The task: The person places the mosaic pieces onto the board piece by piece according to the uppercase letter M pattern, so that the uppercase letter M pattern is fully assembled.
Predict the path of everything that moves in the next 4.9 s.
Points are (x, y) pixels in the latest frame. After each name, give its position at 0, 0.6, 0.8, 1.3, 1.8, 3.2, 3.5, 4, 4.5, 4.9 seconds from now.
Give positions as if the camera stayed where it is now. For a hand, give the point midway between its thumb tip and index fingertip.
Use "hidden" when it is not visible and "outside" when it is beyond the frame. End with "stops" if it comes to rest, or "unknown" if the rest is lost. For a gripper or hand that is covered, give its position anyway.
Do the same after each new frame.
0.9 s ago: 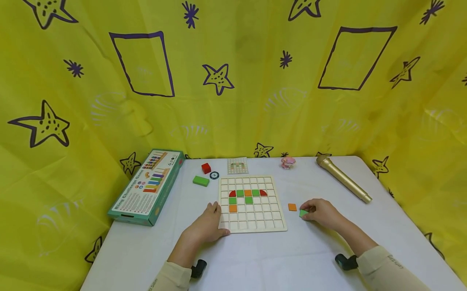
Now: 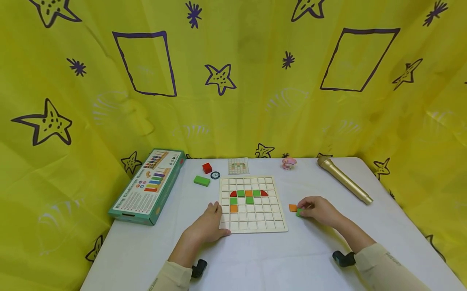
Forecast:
green square mosaic tile: (299, 212) (289, 207) (285, 206) (274, 201) (269, 198) (265, 200) stops
right hand: (302, 212) (293, 206) (289, 204) (278, 199) (272, 197) (268, 199) (269, 199) (277, 200) (283, 202) (288, 204)

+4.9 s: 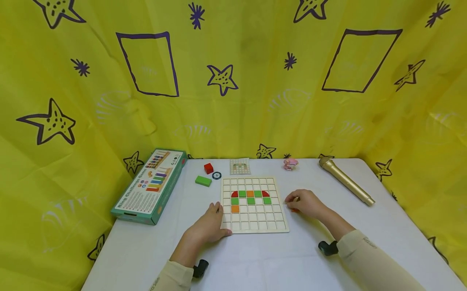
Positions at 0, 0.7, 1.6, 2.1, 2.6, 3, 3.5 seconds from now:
orange square mosaic tile: (293, 210) (293, 209) (293, 208) (289, 206) (280, 204) (271, 204) (268, 207)
right hand: (290, 205) (294, 208) (295, 210) (292, 206) (283, 202) (275, 202) (271, 205)

